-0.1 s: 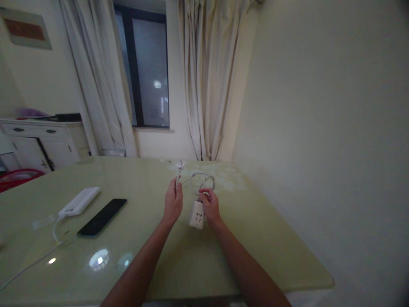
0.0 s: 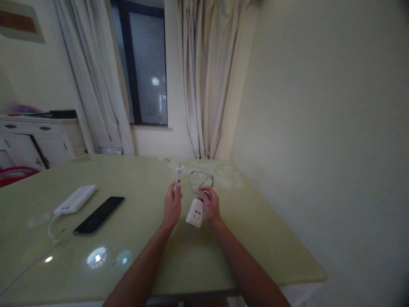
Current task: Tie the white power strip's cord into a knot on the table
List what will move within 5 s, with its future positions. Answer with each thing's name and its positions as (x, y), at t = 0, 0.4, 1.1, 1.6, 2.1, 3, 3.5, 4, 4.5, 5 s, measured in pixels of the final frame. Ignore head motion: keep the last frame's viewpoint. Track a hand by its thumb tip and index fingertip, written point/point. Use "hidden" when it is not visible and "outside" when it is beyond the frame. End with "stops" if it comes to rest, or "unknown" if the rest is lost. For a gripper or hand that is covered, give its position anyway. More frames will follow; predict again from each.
white power strip with cord: (196, 213) (192, 207) (209, 205) (211, 180) (197, 180) (190, 184) (180, 187) (174, 190) (195, 238) (186, 262)
right hand: (200, 191)/(200, 190) (201, 194)/(202, 182) (212, 190)/(209, 183) (199, 192)/(192, 195) (197, 193)/(190, 195) (191, 198)/(191, 201) (190, 201)/(189, 200) (201, 189)/(194, 195) (196, 194)/(193, 186) (193, 199)/(185, 202)

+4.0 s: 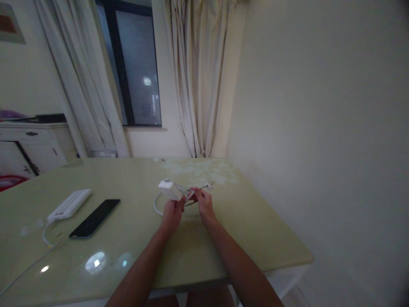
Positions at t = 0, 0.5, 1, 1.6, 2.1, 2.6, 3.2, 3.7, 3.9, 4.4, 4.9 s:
white power strip with cord: (170, 189) (192, 234) (185, 256) (163, 248) (136, 224) (145, 220) (145, 211) (144, 200) (136, 197) (124, 189) (197, 220)
left hand: (183, 197)/(186, 202) (193, 209)/(192, 202) (194, 215)/(195, 213) (178, 201)/(182, 199) (155, 192)/(172, 198) (171, 191)/(182, 194) (167, 190)/(181, 199) (170, 193)/(171, 211) (158, 194)/(157, 211) (143, 190)/(145, 195) (182, 212)/(186, 195)
right hand: (196, 187)/(190, 192) (191, 192)/(189, 184) (189, 197)/(181, 200) (184, 204)/(181, 205) (189, 199)/(183, 198) (183, 203)/(183, 198) (189, 212)/(189, 206) (201, 222)/(201, 230) (209, 223)/(209, 232) (214, 218)/(215, 228) (201, 196)/(197, 206)

